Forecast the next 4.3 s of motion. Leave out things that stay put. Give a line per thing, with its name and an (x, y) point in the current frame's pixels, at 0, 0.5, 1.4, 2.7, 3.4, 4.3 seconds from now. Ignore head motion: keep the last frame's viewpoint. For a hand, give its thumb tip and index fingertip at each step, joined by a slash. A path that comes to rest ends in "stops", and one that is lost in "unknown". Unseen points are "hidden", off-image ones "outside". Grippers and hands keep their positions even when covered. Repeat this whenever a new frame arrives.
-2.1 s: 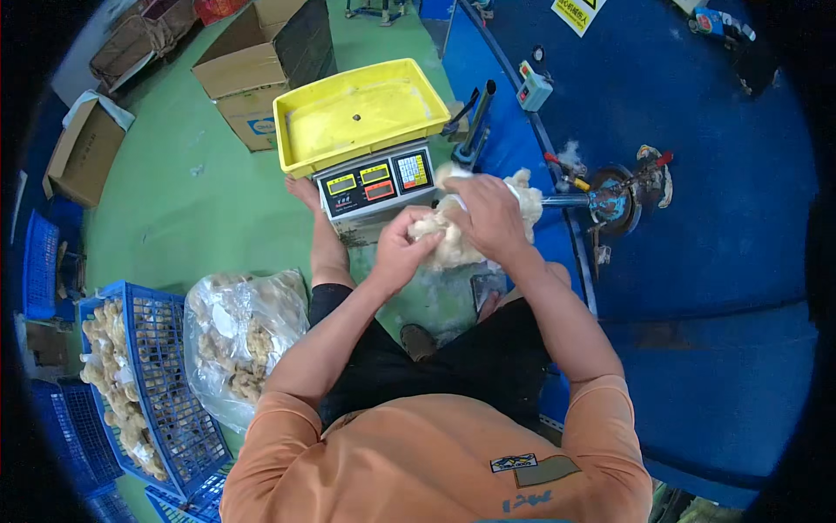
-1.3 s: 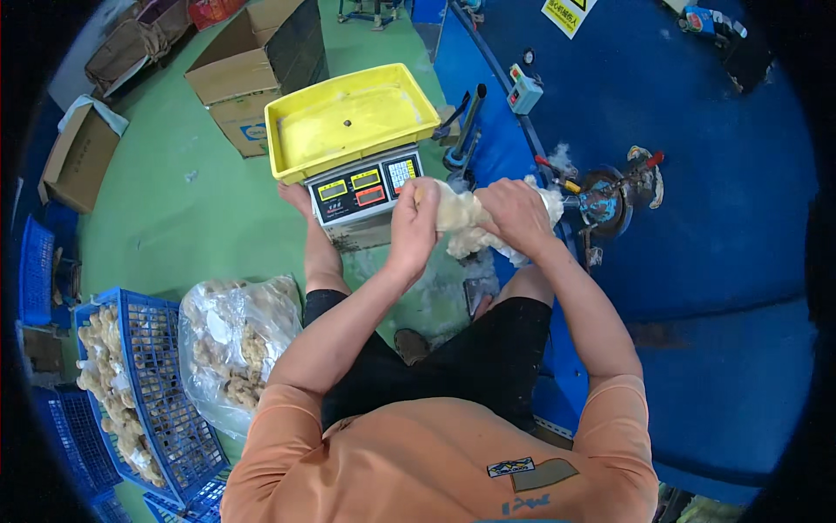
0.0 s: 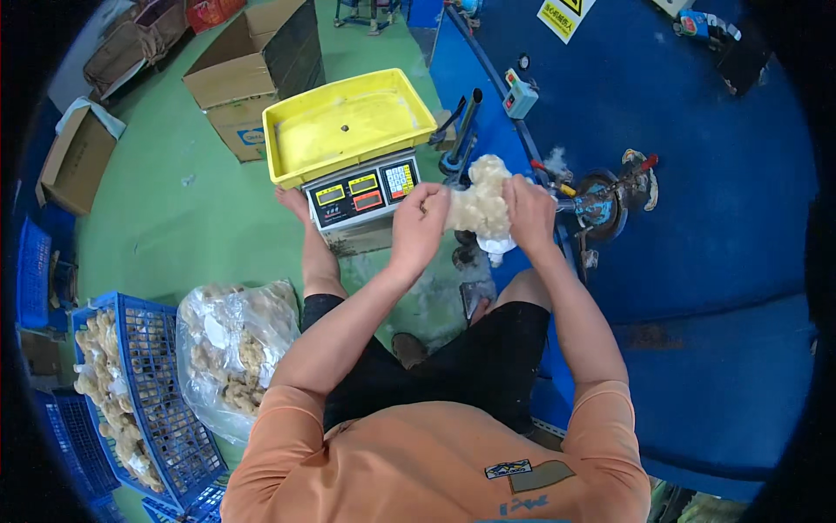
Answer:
cream teddy bear in white shirt: (489, 209) (458, 216) (458, 214) (449, 235) (449, 224) (438, 216)
left hand: (441, 198)/(447, 198) (434, 232)/(424, 191) (438, 241)/(425, 195) (421, 217)/(420, 210) (404, 180)/(446, 176) (423, 212)/(434, 198)
right hand: (505, 185)/(516, 194) (463, 186)/(478, 194) (512, 229)/(518, 216) (481, 203)/(497, 202) (454, 235)/(471, 189) (464, 218)/(464, 191)

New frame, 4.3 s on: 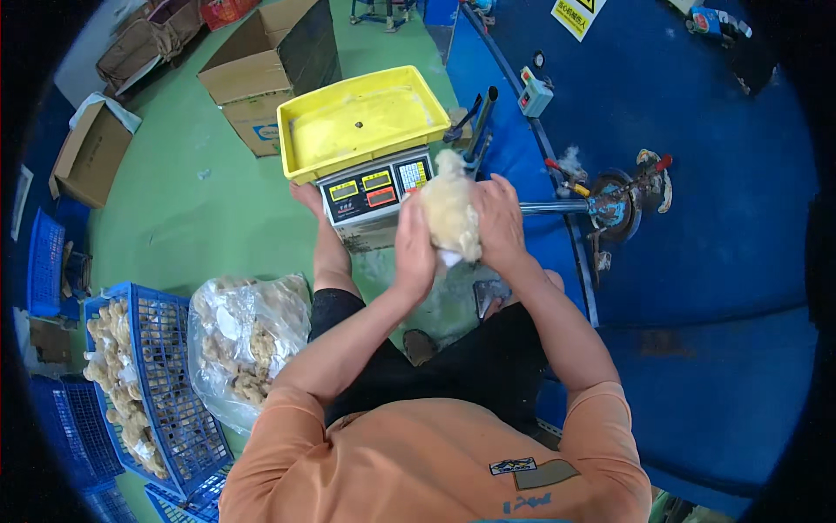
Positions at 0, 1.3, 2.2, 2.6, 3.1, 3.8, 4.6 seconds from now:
cream teddy bear in white shirt: (452, 216) (448, 231) (340, 124) (342, 115) (342, 115) (336, 127) (428, 247)
left hand: (437, 211)/(449, 198) (468, 237)/(452, 197) (361, 140)/(369, 101) (385, 205)/(382, 176) (355, 225)/(351, 205) (359, 135)/(350, 120) (435, 246)/(421, 215)
right hand: (478, 218)/(478, 191) (459, 228)/(462, 199) (448, 219)/(456, 219) (450, 204)/(462, 208) (487, 175)/(497, 185) (495, 168)/(501, 177) (489, 164)/(501, 178)

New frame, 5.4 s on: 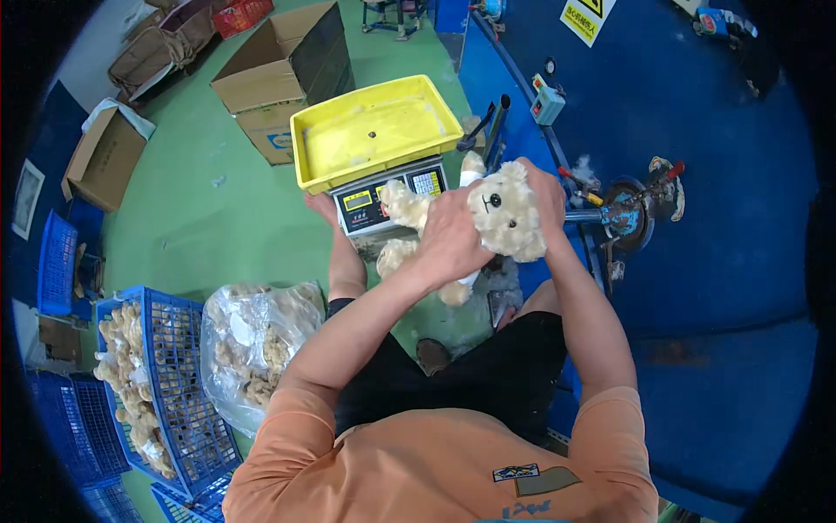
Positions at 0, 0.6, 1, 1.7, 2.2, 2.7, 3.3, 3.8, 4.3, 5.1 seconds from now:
cream teddy bear in white shirt: (470, 225) (323, 280) (119, 336) (119, 336) (119, 336) (119, 336) hidden hidden hidden hidden
cream teddy bear in white shirt: hidden hidden hidden hidden (284, 387) (284, 374) (366, 286) (423, 276) (423, 259) (495, 227)
left hand: (493, 234)/(495, 195) (297, 282)/(302, 268) (134, 336)/(134, 330) (338, 370)/(337, 372) (287, 371)/(279, 371) (271, 371)/(274, 374) (291, 283)/(310, 277) (400, 265)/(393, 248) (416, 238)/(420, 227) (470, 240)/(474, 215)
right hand: (509, 173)/(518, 183) (510, 169)/(525, 183) (521, 161)/(526, 176) (553, 162)/(555, 174) (541, 159)/(543, 170) (534, 160)/(536, 168) (406, 259)/(390, 256) (435, 266)/(429, 257) (442, 261)/(444, 255) (513, 217)/(525, 211)

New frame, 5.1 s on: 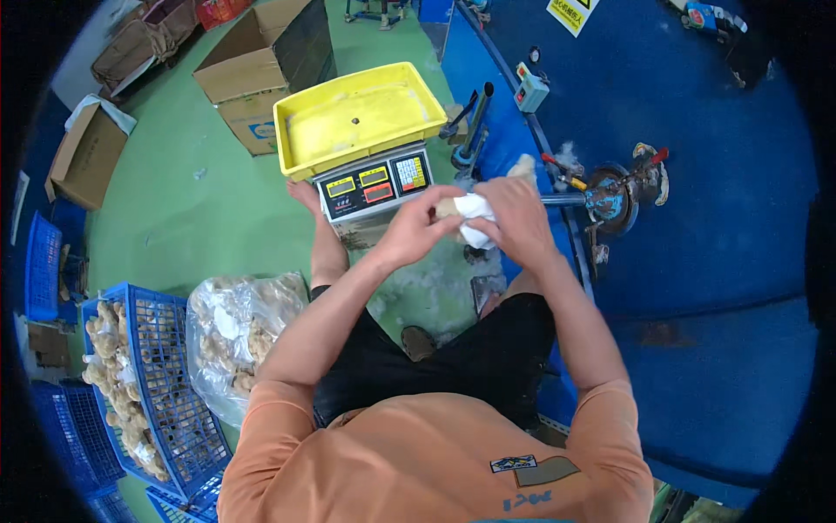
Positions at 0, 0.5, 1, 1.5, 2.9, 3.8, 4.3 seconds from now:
cream teddy bear in white shirt: (481, 213) (445, 226) (478, 211) (502, 219) (504, 198) (462, 203) (467, 210)
left hand: (457, 226)/(460, 201) (418, 202)/(426, 196) (432, 225)/(436, 199) (433, 204)/(439, 187) (449, 181)/(458, 183) (452, 229)/(416, 176) (453, 239)/(426, 183)
right hand: (499, 203)/(511, 198) (436, 216)/(453, 201) (501, 174)/(512, 182) (504, 187)/(514, 176) (512, 174)/(528, 183) (462, 160)/(471, 174) (511, 233)/(520, 216)

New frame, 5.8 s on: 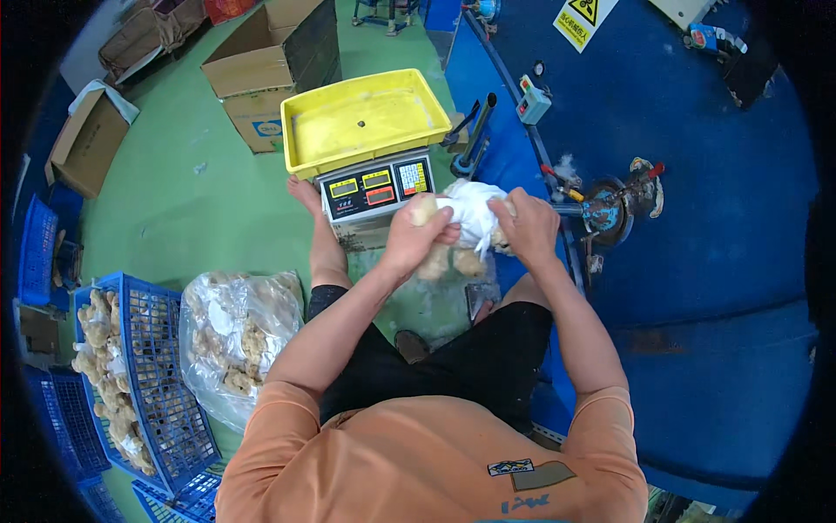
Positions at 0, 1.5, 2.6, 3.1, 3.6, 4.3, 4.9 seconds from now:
cream teddy bear in white shirt: (465, 225) (459, 216) (471, 212) (451, 223) (447, 228) (360, 134) (353, 114)
left hand: (450, 217)/(448, 197) (432, 199)/(445, 189) (456, 220)/(457, 198) (441, 227)/(424, 193) (475, 237)/(460, 200) (388, 154)/(392, 102) (399, 268)/(399, 249)
right hand: (497, 202)/(520, 209) (465, 213)/(471, 187) (485, 215)/(486, 197) (464, 222)/(471, 198) (454, 232)/(459, 202) (448, 220)/(457, 215) (466, 180)/(466, 182)

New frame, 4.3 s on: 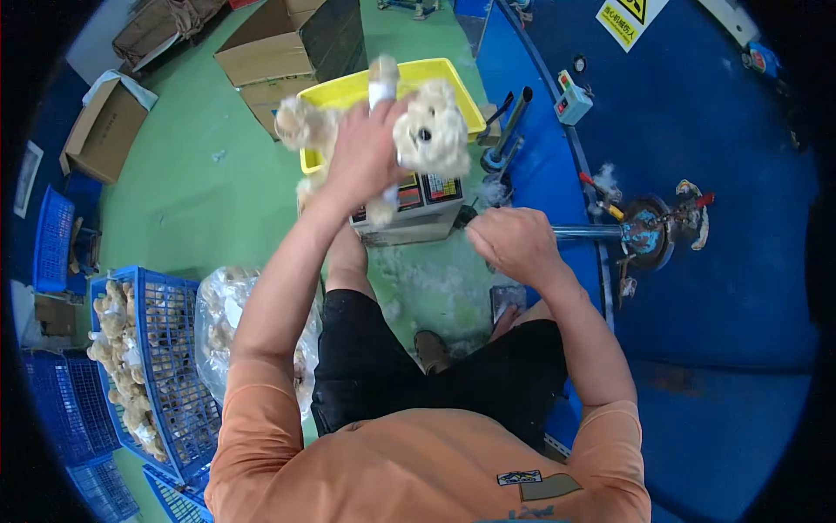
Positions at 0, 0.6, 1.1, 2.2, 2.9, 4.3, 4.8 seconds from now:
cream teddy bear in white shirt: (379, 137) (370, 114) (370, 114) (437, 262) (475, 254) (359, 310) (345, 304)
left hand: (411, 159)/(415, 101) (421, 276)/(421, 256) (369, 153)/(366, 128) (432, 256)/(415, 223) (498, 261)/(490, 227) (368, 313)/(358, 277) (341, 315)/(339, 289)
right hand: (475, 236)/(485, 231) (498, 194)/(497, 194) (527, 172)/(532, 166) (528, 176)/(536, 189) (527, 176)/(534, 191) (370, 307)/(359, 266) (364, 309)/(326, 250)

